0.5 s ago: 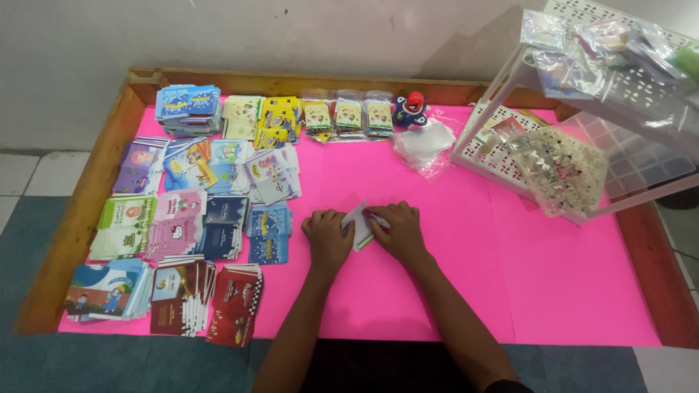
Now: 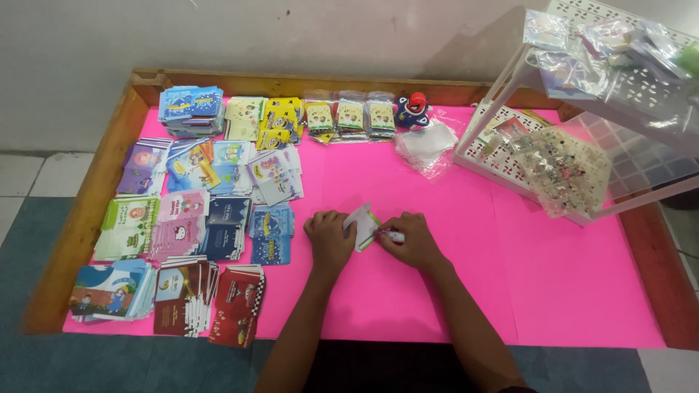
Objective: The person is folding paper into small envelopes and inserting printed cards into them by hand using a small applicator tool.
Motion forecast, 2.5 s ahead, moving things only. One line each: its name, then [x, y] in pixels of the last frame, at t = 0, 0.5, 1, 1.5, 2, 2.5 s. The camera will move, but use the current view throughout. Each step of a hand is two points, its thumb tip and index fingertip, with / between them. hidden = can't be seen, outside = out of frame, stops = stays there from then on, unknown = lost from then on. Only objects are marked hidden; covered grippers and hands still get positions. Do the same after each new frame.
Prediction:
small purple glue stick: [391, 235] [392, 237] [433, 197] [463, 200] stops
left hand: [354, 222]/[351, 220] [354, 221]/[350, 219] [362, 225]/[365, 215] [373, 236]/[372, 226] [374, 237]/[374, 226] [369, 237]/[364, 220]
right hand: [379, 237]/[379, 231] [380, 240]/[381, 231] [428, 204]/[428, 191] [450, 202]/[458, 190] [385, 225]/[380, 211] [381, 238]/[379, 217]

